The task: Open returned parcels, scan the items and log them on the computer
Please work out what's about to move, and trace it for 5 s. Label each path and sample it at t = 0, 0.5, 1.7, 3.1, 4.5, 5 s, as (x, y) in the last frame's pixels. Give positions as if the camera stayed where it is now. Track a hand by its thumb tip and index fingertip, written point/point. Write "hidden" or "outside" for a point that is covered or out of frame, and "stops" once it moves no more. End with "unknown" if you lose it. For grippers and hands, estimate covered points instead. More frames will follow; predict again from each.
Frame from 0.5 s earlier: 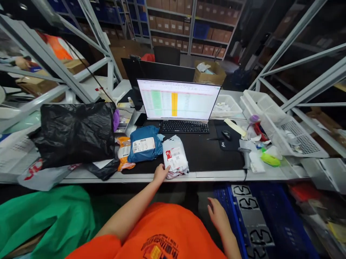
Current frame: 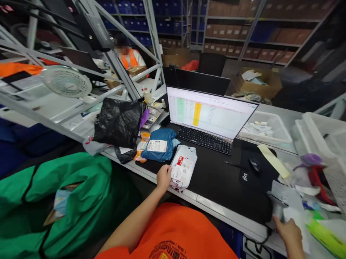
white printed mailer bag: (183, 167) (180, 163) (197, 168) (193, 172) (194, 170) (195, 174)
gray handheld barcode scanner: (277, 206) (227, 179) hidden hidden (268, 202) (268, 202)
thin black craft knife: (234, 165) (234, 165) (234, 165) (240, 175) (206, 157) (241, 184)
left hand: (171, 167)/(172, 171) (169, 164)/(169, 166) (186, 180)/(187, 177) (184, 184)/(184, 184) (186, 183)/(187, 186) (200, 169)/(203, 161)
right hand: (246, 190)/(249, 189) (221, 188)/(224, 192) unknown

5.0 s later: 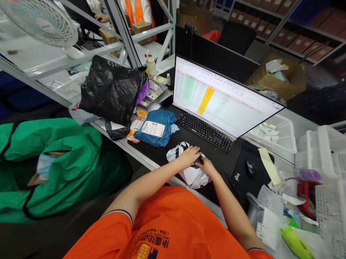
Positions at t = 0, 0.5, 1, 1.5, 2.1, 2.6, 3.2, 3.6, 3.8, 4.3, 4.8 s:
white printed mailer bag: (189, 167) (187, 170) (183, 167) (185, 168) (189, 164) (185, 166) (186, 166) (178, 166) (183, 171) (177, 157) (176, 148)
pale blue beauty product box: hidden (196, 167) (196, 167) (185, 167) (180, 165) (178, 164) (186, 171) (199, 165) (208, 161) (254, 171) (207, 162)
left hand: (195, 162)/(200, 154) (179, 167)/(178, 165) (172, 187)/(167, 190) (176, 163)/(179, 163) (178, 167)/(181, 149) (174, 147)/(174, 149) (174, 145)/(173, 147) (179, 147)/(178, 145) (183, 162)/(179, 146) (163, 154)/(160, 140) (181, 161)/(181, 154)
right hand: (198, 161)/(198, 159) (192, 167)/(189, 167) (194, 154)/(193, 156) (193, 165)/(191, 161) (184, 179)/(177, 166) (174, 169)/(168, 163) (175, 179)/(169, 176) (194, 174)/(188, 162) (190, 161)/(194, 153) (256, 170)/(258, 162) (197, 177)/(194, 169)

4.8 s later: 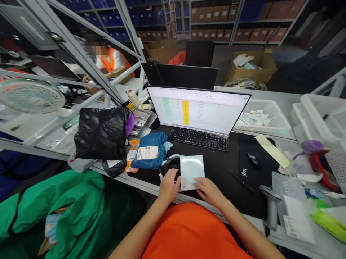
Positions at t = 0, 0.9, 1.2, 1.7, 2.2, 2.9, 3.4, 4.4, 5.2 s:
white printed mailer bag: (171, 166) (184, 182) stops
gray handheld barcode scanner: (271, 202) hidden hidden hidden (267, 198) (218, 183) (265, 187) (267, 179) (267, 179)
pale blue beauty product box: (192, 172) (185, 162) (183, 162) (181, 162) (177, 162) (176, 166) (178, 166) stops
left hand: (180, 178)/(179, 171) (183, 178)/(171, 171) (181, 177)/(169, 170) (181, 177)/(168, 171) (172, 172)/(169, 171) (173, 176)/(167, 174) (177, 177)/(168, 173) stops
right hand: (201, 188)/(197, 181) (251, 161)/(253, 155) (251, 161)/(253, 155) (254, 162)/(267, 155) (257, 197)/(261, 196) (216, 187)/(218, 185) (262, 191)/(277, 191) (252, 157)/(257, 154) (252, 159)/(256, 154)

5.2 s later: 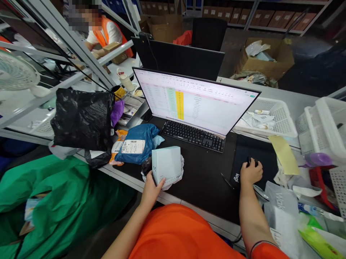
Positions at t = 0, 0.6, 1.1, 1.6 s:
right hand: (246, 163)/(251, 159) (211, 152)/(211, 145) (203, 146)/(203, 140) (196, 155)/(194, 149)

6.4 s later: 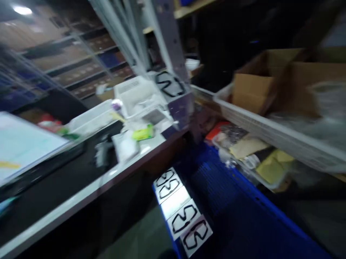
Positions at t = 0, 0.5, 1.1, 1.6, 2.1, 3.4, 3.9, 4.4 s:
black computer mouse: hidden (106, 144) (106, 144) (96, 146) (98, 145) (46, 153) (9, 162) (9, 162)

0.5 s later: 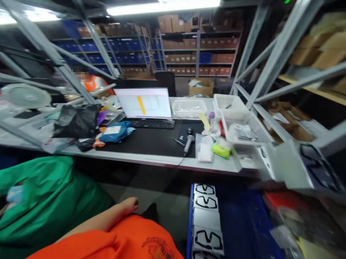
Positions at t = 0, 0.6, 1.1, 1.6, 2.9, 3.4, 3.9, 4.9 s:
gray handheld barcode scanner: (189, 142) (189, 142) (189, 142) (189, 142) (189, 142) hidden hidden (146, 138)
black computer mouse: (190, 132) (190, 132) (186, 131) (187, 130) (171, 121) (162, 117) stops
left hand: (141, 206)/(138, 203) (108, 172)/(109, 173) (110, 145)/(109, 147) (113, 139)/(116, 141) (111, 136)/(110, 140) (107, 133)/(110, 136) (113, 131)/(115, 134) (116, 133)/(115, 134)

